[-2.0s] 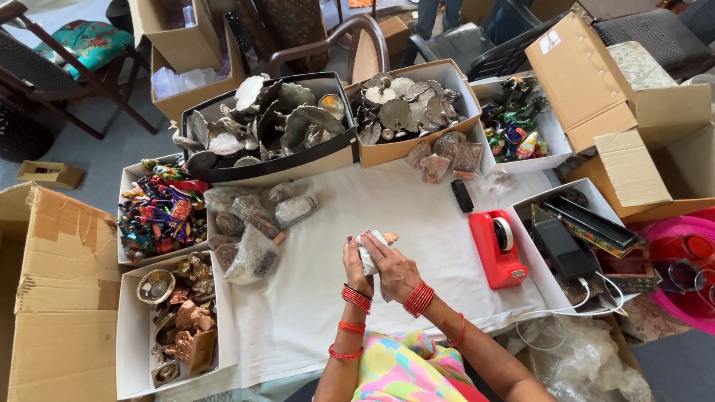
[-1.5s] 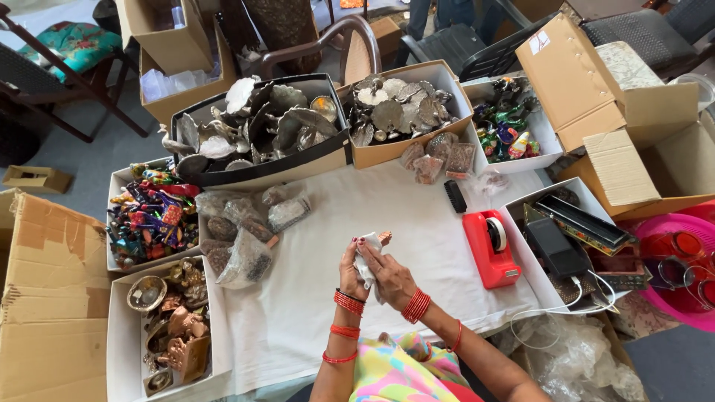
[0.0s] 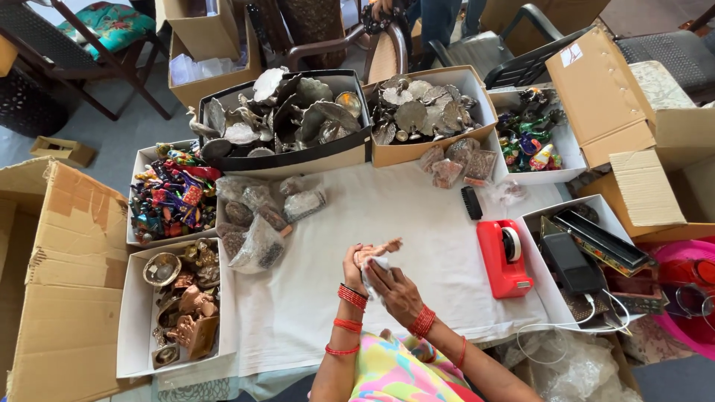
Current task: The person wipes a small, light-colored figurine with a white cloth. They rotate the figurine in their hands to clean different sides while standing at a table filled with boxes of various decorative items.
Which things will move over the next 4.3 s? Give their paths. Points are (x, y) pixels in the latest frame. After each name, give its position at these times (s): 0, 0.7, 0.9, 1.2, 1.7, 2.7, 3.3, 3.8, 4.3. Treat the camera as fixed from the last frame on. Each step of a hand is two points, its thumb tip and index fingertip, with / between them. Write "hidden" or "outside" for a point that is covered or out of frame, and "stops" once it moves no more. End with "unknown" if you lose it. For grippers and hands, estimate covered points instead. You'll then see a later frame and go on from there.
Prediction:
small copper-colored figurine: (378, 250) (370, 237) (382, 230) (369, 229) (376, 231) (376, 227) (376, 229) (387, 235) hidden
white cloth: (374, 271) (370, 265) (373, 251) (370, 259) (375, 251) (365, 246) (369, 250) (369, 244) (375, 239)
left hand: (359, 244)/(374, 243) (350, 234)/(374, 227) (360, 236)/(371, 233) (356, 239)/(361, 238) (362, 244)/(367, 244) (349, 236)/(369, 227) (348, 229)/(369, 227) (355, 233)/(369, 236) (366, 239)/(374, 249)
right hand: (384, 288)/(367, 265) (383, 287)/(368, 257) (386, 268)/(374, 235) (383, 273)/(374, 235) (389, 269)/(376, 226) (379, 259)/(367, 234) (379, 264)/(369, 237) (380, 262)/(372, 232) (383, 249)/(377, 225)

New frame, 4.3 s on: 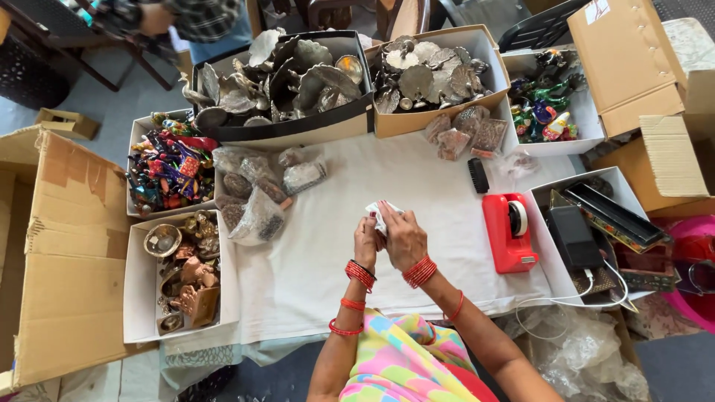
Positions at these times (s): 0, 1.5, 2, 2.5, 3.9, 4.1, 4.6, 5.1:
small copper-colored figurine: hidden (384, 209) (388, 209) (403, 211) (381, 207) (413, 205) (392, 205) (389, 210)
white cloth: (379, 216) (380, 230) (381, 227) (374, 215) (387, 234) (385, 217) (385, 226) (389, 236)
left hand: (371, 215)/(379, 225) (362, 208)/(371, 214) (364, 210)/(376, 212) (363, 214)/(386, 203) (354, 203)/(389, 202) (371, 211)/(398, 205) (363, 204)/(390, 204) (363, 204)/(397, 204)
right hand: (388, 226)/(382, 201) (384, 247)/(382, 218) (384, 250)/(383, 219) (381, 232)/(375, 207) (388, 252)/(378, 231) (383, 233)/(373, 209) (378, 245)/(376, 221) (388, 252)/(379, 231)

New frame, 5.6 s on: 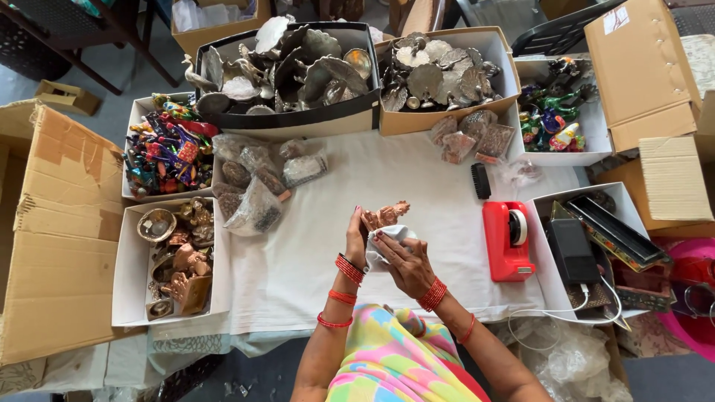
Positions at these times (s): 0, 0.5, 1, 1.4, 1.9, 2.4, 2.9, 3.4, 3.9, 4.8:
small copper-colored figurine: (384, 217) (381, 214) (377, 210) (374, 208) (391, 196) (396, 199) (401, 201) (406, 204) (392, 205) (405, 206)
white cloth: (385, 245) (378, 240) (388, 214) (380, 233) (382, 210) (382, 209) (384, 213) (386, 213) (382, 227) (386, 216)
left hand: (357, 206)/(384, 209) (353, 205)/(383, 208) (369, 214)/(384, 212) (353, 215)/(365, 214) (358, 216)/(371, 215) (366, 213)/(379, 208) (368, 215)/(384, 208) (367, 214)/(379, 223) (357, 209)/(377, 210) (368, 213)/(392, 206)
right hand: (386, 260)/(376, 239) (382, 251)/(370, 236) (399, 219)/(390, 203) (383, 243)/(381, 222) (388, 223)/(383, 202) (387, 219)/(382, 202) (388, 221)/(383, 203) (388, 228)/(387, 209) (382, 239)/(380, 218) (382, 229)/(376, 209)

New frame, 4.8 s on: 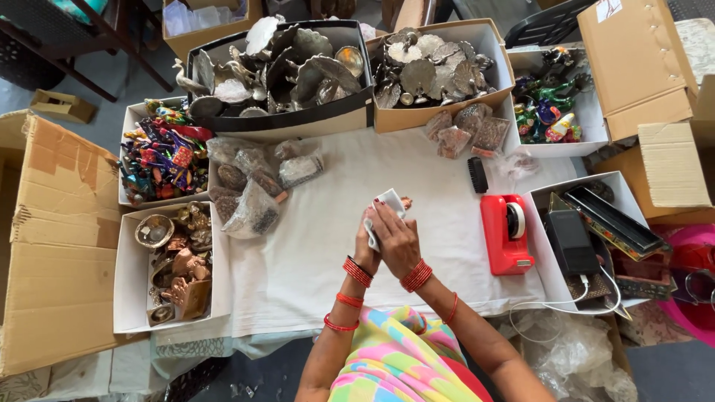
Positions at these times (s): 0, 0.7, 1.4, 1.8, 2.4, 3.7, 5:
small copper-colored figurine: (402, 203) (384, 218) (403, 208) (384, 205) (391, 208) (392, 204) (369, 217)
white cloth: (383, 213) (399, 212) (377, 214) (374, 225) (373, 222) (377, 226) (388, 209)
left hand: (365, 211)/(390, 204) (370, 209)/(380, 214) (361, 214)/(383, 217) (347, 209)/(370, 212) (353, 209)/(387, 207) (356, 205)/(386, 206) (371, 212)/(372, 209)
right hand: (379, 227)/(373, 207) (409, 217)/(406, 206) (383, 231)/(379, 212) (381, 246)/(377, 226) (379, 247)/(369, 229) (384, 245)/(372, 232) (382, 238)/(387, 210)

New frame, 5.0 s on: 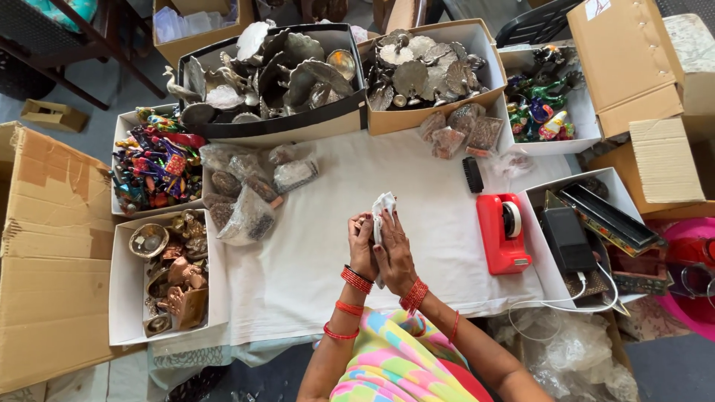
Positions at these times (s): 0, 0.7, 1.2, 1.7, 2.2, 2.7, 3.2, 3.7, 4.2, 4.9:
small copper-colored figurine: (364, 222) (372, 224) (376, 225) (385, 228) (403, 232) (404, 245) (414, 247) (405, 244) (408, 243) (420, 264)
white cloth: (383, 214) (391, 214) (393, 212) (401, 215) (416, 217) (418, 242) (421, 248) (423, 243) (422, 243) (433, 267)
left hand: (366, 218)/(368, 214) (375, 219)/(376, 214) (382, 221)/(382, 217) (396, 226)/(395, 220) (419, 239)/(411, 225) (388, 224)/(401, 231) (419, 279)/(419, 255) (415, 251)/(409, 242) (411, 246)/(407, 238) (423, 292)/(412, 277)
right hand: (378, 244)/(382, 215) (391, 239)/(389, 216) (396, 227)/(393, 205) (407, 206)/(404, 195) (425, 209)/(420, 212) (421, 239)/(419, 226) (420, 222)/(411, 232) (432, 228)/(427, 233) (434, 224)/(430, 233) (416, 238)/(412, 250)

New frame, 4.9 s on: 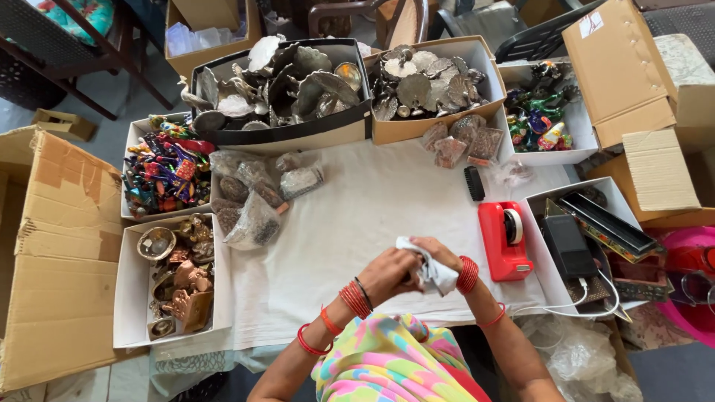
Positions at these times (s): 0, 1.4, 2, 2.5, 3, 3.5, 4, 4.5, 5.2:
small copper-colored figurine: (418, 264) (374, 232) (388, 234) (378, 241) (390, 245) (388, 254) (387, 251) (386, 261) (395, 260)
white cloth: (430, 267) (388, 220) (389, 227) (383, 221) (389, 221) (391, 241) (384, 229) (388, 249) (391, 235)
left hand: (421, 290)/(410, 275) (380, 226)/(380, 227) (374, 230)/(380, 232) (375, 234)/(379, 239) (387, 240)/(389, 246) (381, 245)/(385, 250) (383, 246)/(387, 254) (370, 245)/(376, 254) (387, 250)/(391, 255)
right hand: (413, 239)/(410, 251) (393, 236)/(395, 209) (394, 248)/(388, 224) (390, 241)/(383, 223) (402, 227)/(394, 211) (392, 263)/(391, 242) (396, 235)/(390, 220) (388, 273)/(392, 245) (404, 252)/(395, 229)

